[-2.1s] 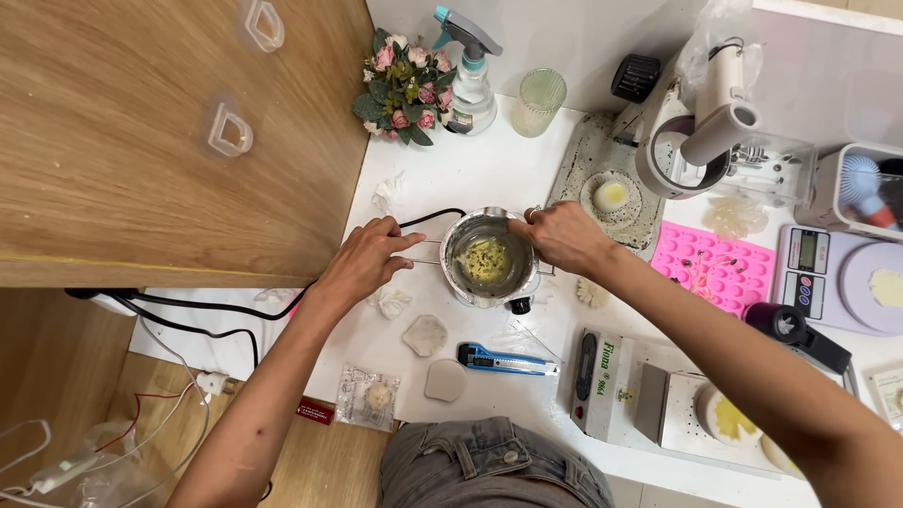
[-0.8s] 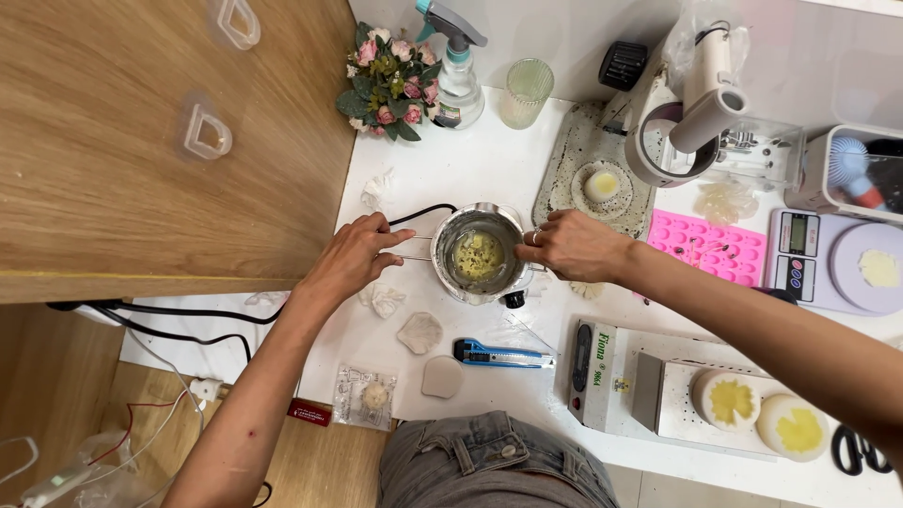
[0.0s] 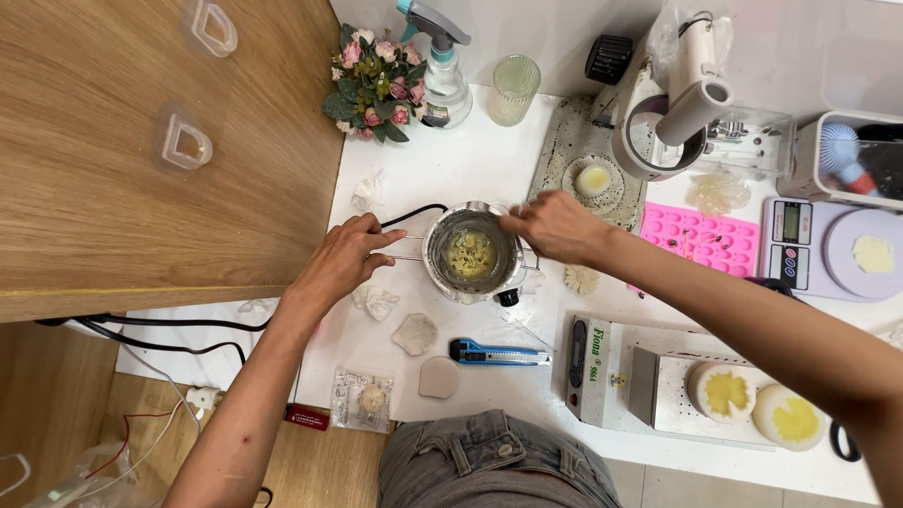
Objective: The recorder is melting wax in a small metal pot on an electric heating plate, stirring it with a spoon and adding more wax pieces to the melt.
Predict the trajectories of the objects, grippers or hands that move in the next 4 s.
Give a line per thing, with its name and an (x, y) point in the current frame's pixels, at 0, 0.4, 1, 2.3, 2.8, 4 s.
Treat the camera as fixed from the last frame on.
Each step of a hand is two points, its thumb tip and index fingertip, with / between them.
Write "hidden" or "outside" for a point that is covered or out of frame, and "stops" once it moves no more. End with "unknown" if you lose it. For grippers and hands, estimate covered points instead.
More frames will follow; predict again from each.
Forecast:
gold metal spoon: (495, 220) (503, 234) (505, 224) (518, 256) (520, 235) (504, 220)
left hand: (392, 264)/(406, 236) (392, 271)/(404, 241) (402, 294)/(401, 257) (441, 318)/(428, 284) stops
right hand: (519, 224)/(509, 220) (522, 232)/(511, 225) (542, 226)/(548, 219) (536, 236)/(530, 234) (553, 231)/(554, 238) (541, 214)/(531, 202)

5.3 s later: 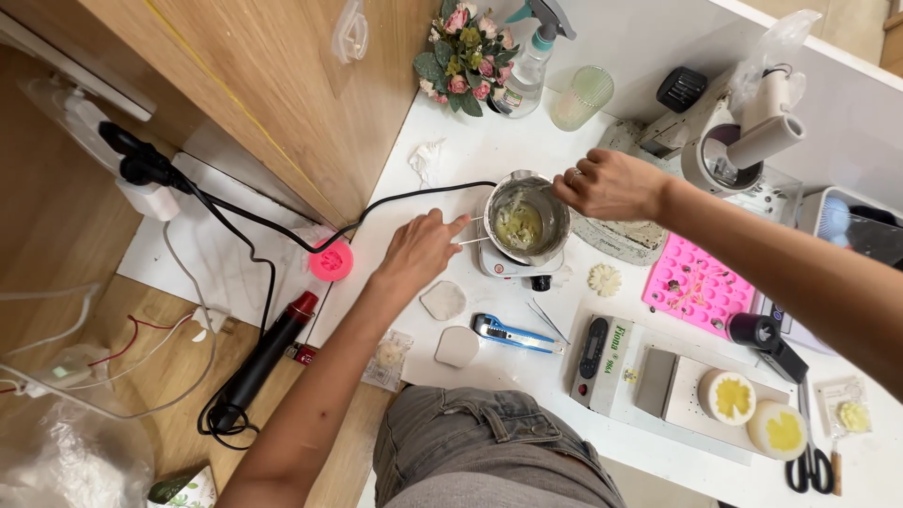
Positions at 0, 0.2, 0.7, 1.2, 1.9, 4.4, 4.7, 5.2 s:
gold metal spoon: (543, 188) (542, 185) (532, 184) (549, 194) (555, 241) stops
left hand: (454, 250)/(466, 217) (450, 239)/(466, 209) (448, 239)/(463, 207) (450, 240)/(464, 208) (460, 263)/(466, 228) (402, 504)/(444, 426) (407, 505)/(451, 414) (401, 500)/(450, 410)
right hand: (572, 190)/(575, 176) (566, 184)/(577, 172) (563, 182)/(572, 174) (568, 191)/(570, 188) (580, 244)/(585, 244) (599, 504)/(595, 479) (545, 296)/(560, 283) (537, 279)/(562, 266)

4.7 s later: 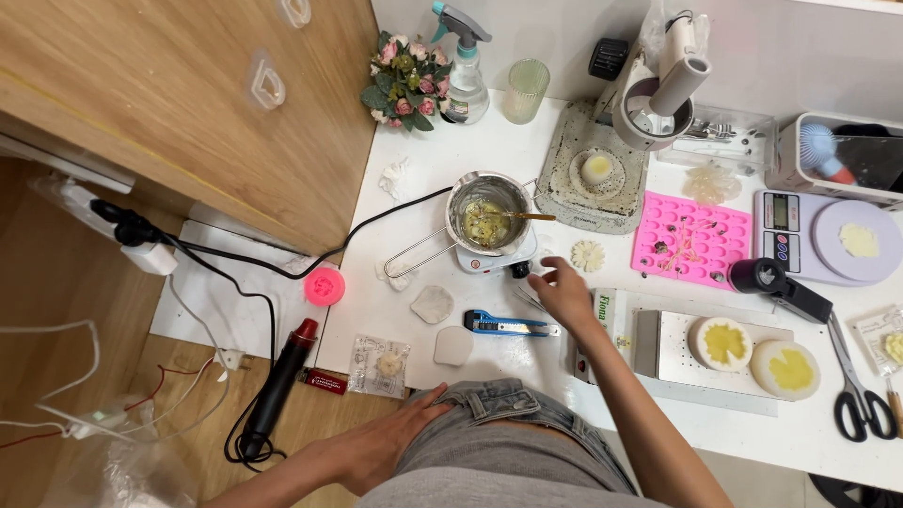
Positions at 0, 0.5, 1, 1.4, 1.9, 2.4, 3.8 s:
gold metal spoon: (523, 216) (523, 216) (515, 205) (517, 212) (512, 216) (507, 218) (508, 206)
left hand: (414, 492)/(447, 402) (409, 489)/(445, 398) (411, 503)/(448, 396) (410, 500)/(447, 396) (385, 484)/(448, 388) (436, 264)/(416, 221) (432, 257)/(425, 231)
right hand: (530, 278)/(545, 263) (519, 263)/(544, 246) (537, 194)/(539, 205) (525, 205)/(524, 209) (521, 210)/(525, 214) (518, 207)/(517, 210) (520, 202)/(526, 211)

